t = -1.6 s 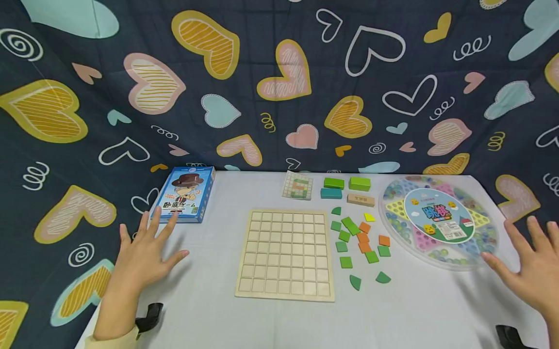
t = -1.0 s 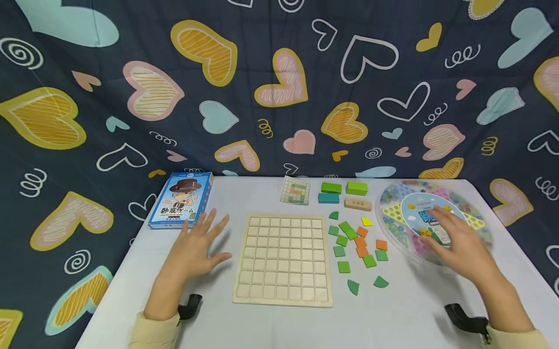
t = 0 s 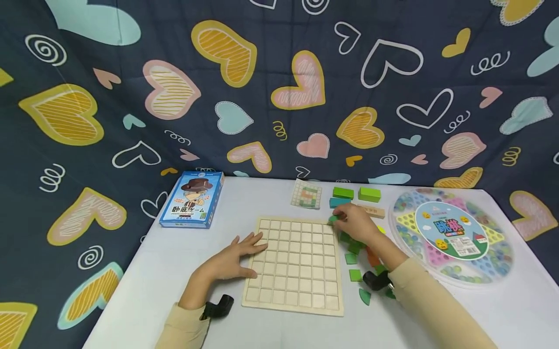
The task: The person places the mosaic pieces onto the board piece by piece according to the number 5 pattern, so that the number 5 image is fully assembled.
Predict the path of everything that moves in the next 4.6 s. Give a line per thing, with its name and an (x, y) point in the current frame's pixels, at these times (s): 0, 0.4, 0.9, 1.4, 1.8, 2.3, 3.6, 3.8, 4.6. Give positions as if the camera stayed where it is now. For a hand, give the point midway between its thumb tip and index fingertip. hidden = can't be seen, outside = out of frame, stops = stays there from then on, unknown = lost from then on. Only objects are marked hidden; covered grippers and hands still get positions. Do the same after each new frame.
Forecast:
dark green quarter-circle tile: (333, 220) (285, 233) stops
orange square tile: (374, 239) (374, 239) (374, 239) (374, 239) (374, 240) (324, 240) (283, 245) stops
orange square tile: (395, 254) (395, 254) (395, 254) (395, 254) (395, 254) (395, 254) (394, 253) (395, 253) (285, 255)
right hand: (327, 220) (280, 233) (279, 236) (353, 232) (371, 239) (321, 241) (389, 250) (393, 253) (283, 255)

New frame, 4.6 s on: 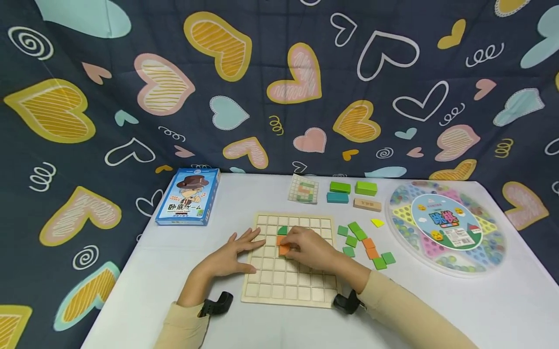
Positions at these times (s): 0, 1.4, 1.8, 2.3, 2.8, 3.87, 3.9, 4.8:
orange square tile: (369, 243) (368, 244) (367, 243) (294, 251) stops
orange square tile: (372, 253) (372, 253) (372, 253) (372, 253) hidden (364, 258) (364, 259) (303, 252)
right hand: (281, 250) (366, 243) (361, 243) (291, 252) (314, 246) (359, 260) (358, 260) (298, 256)

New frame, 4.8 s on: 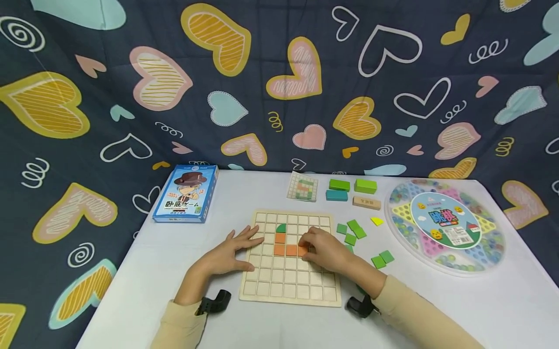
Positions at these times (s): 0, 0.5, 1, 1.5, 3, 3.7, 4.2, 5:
light green square tile: (350, 239) (350, 239) (348, 236) (293, 229) stops
green square tile: (341, 229) (341, 229) (341, 229) (341, 229) (303, 230) stops
light green square tile: (354, 226) (354, 226) (354, 226) (354, 226) (354, 226) (354, 226) (351, 223) (314, 230)
right hand: (296, 254) (340, 236) (342, 236) (289, 229) (298, 230) (352, 221) (346, 224) (327, 223)

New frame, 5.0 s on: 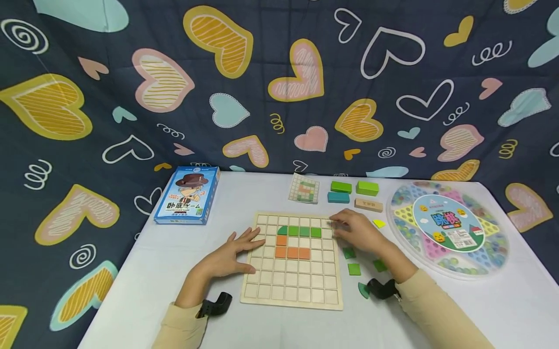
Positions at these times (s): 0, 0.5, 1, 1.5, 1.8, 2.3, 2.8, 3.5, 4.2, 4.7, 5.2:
yellow quarter-circle tile: (379, 223) (377, 223) (368, 233) (317, 253) stops
light green square tile: (362, 238) (362, 238) (362, 238) (362, 238) (362, 238) (358, 242) (354, 247) (317, 266) stops
green square tile: (349, 253) (349, 253) (349, 253) (349, 253) (349, 253) (349, 253) (349, 253) (349, 253) (349, 250) (318, 279) (318, 279)
right hand: (329, 225) (369, 222) (364, 231) (311, 248) (308, 250) (336, 237) (345, 249) (311, 269) (344, 253) (314, 281) (330, 273)

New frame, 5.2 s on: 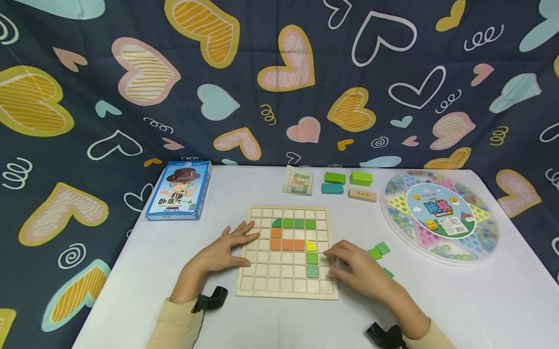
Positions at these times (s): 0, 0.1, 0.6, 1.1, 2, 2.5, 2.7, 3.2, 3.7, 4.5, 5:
dark green quarter-circle tile: (388, 273) (387, 274) (383, 276) (319, 286) (312, 284) stops
light green square tile: (348, 260) (348, 260) (348, 260) (348, 260) (348, 257) (301, 283) stops
light green square tile: (375, 254) (375, 254) (375, 254) (375, 254) (375, 254) (375, 254) (375, 254) (374, 253) (316, 275) (286, 284) (286, 284)
dark green quarter-circle tile: (358, 279) (358, 279) (358, 279) (358, 279) (358, 279) (358, 279) (358, 279) (358, 279) hidden hidden (329, 275)
right hand: (324, 265) (340, 263) (375, 277) (313, 288) (342, 259) (296, 285) (293, 287) (365, 253) (310, 276) (325, 275) (323, 279)

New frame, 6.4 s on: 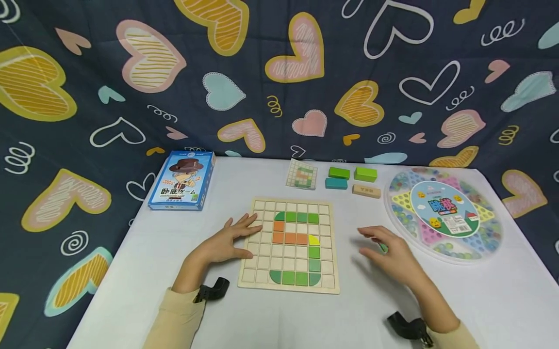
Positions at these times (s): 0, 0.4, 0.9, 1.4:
green square tile: (383, 246) (384, 243) (325, 252) (274, 262)
right hand: (353, 241) (378, 243) (320, 252) (269, 264)

